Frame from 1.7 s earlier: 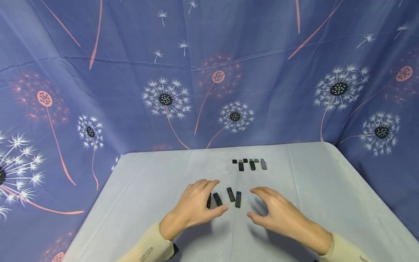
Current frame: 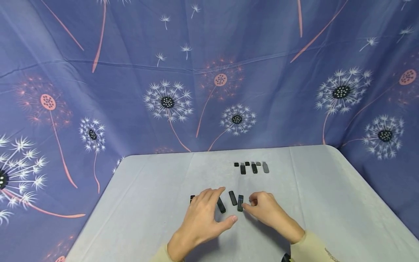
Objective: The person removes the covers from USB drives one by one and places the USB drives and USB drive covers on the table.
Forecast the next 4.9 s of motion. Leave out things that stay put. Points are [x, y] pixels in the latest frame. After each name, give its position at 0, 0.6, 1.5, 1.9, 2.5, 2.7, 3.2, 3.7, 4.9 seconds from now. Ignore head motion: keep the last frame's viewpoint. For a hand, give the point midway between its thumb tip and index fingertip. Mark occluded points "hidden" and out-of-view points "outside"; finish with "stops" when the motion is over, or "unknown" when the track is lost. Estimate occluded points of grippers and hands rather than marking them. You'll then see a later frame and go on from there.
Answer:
black USB drive with blue collar: [240, 205] [241, 205] [241, 204] [243, 202] [245, 195] [244, 194] [250, 195] [250, 195] [242, 203]
small black USB cap: [241, 197] [242, 197] [240, 197] [241, 195] [241, 190] [239, 190] [244, 190] [244, 191] [232, 200]
right hand: [251, 209] [247, 209] [245, 209] [248, 208] [249, 201] [247, 199] [253, 200] [252, 201] [239, 209]

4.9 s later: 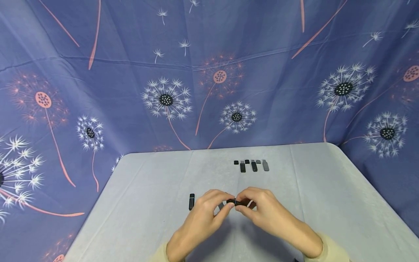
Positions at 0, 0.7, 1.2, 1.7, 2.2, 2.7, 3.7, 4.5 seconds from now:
black USB drive with blue collar: [241, 204] [240, 207] [237, 206] [238, 207] [235, 203] [235, 200] [243, 182] [249, 166]
small black USB cap: [231, 201] [227, 205] [224, 201] [222, 200] [203, 186] [214, 191] [215, 182] [215, 173]
left hand: [239, 204] [238, 208] [234, 205] [231, 204] [214, 189] [222, 193] [221, 184] [220, 176]
right hand: [239, 209] [233, 212] [230, 210] [227, 207] [232, 206] [234, 202] [247, 184] [253, 168]

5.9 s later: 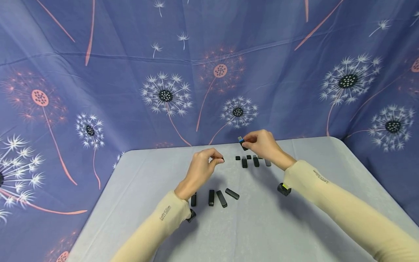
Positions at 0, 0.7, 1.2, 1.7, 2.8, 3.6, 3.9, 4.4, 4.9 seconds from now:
black USB drive with blue collar: [244, 143] [240, 145] [234, 149] [232, 159] [232, 163] stops
left hand: [228, 160] [227, 159] [228, 159] [228, 159] [232, 158] [232, 157] [230, 154] [220, 163] [218, 171]
right hand: [247, 142] [244, 143] [239, 149] [236, 156] [237, 163] [241, 161] [243, 161] [245, 170] [244, 181]

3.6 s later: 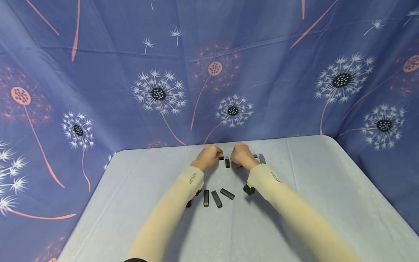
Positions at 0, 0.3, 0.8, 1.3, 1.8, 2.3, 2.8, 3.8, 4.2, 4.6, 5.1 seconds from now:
left hand: [227, 156] [225, 153] [215, 163] [213, 171] [217, 182] [218, 196] [217, 203] [220, 199] stops
right hand: [237, 160] [239, 160] [240, 170] [239, 181] [238, 198] [243, 205] [241, 201] [233, 194] [231, 199] [233, 201] [235, 200]

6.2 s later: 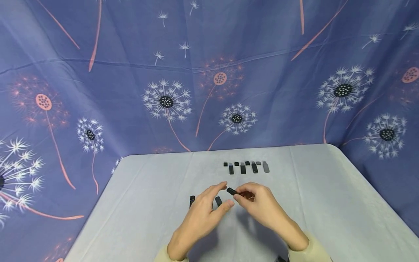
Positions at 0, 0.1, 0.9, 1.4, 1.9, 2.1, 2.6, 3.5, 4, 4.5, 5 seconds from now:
black USB drive: [236, 194] [236, 194] [237, 200] [237, 202] [237, 204] [237, 203] [236, 202] [236, 204] [236, 207] [236, 208] [230, 211]
small black USB cap: [229, 190] [229, 190] [227, 197] [228, 199] [227, 200] [228, 199] [226, 199] [226, 200] [225, 202] [225, 203] [218, 201]
left hand: [234, 192] [235, 193] [236, 199] [237, 202] [237, 202] [238, 202] [236, 202] [237, 203] [237, 206] [237, 208] [226, 204]
right hand: [238, 197] [238, 198] [231, 204] [231, 206] [231, 207] [232, 208] [230, 209] [231, 209] [231, 214] [233, 216] [236, 220]

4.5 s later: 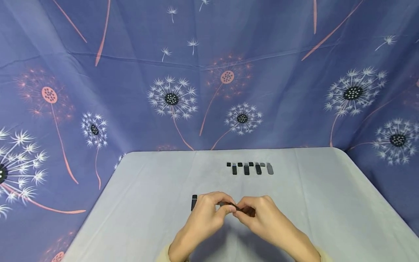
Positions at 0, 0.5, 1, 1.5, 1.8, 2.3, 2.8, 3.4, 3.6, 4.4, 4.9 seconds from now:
black USB drive: [242, 210] [236, 213] [249, 210] [250, 203] [252, 194] [249, 181] [243, 172] [233, 164] [231, 162] [227, 161] [226, 164]
small black USB cap: [231, 205] [223, 202] [213, 194] [217, 195] [216, 190] [212, 178] [213, 168] [213, 162] [214, 159] [213, 160] [218, 163]
left hand: [241, 210] [230, 205] [220, 198] [225, 197] [223, 192] [219, 180] [219, 170] [218, 162] [219, 160] [219, 159] [223, 162]
right hand: [237, 217] [240, 222] [251, 217] [252, 210] [253, 198] [252, 183] [245, 173] [237, 163] [234, 161] [230, 160] [229, 163]

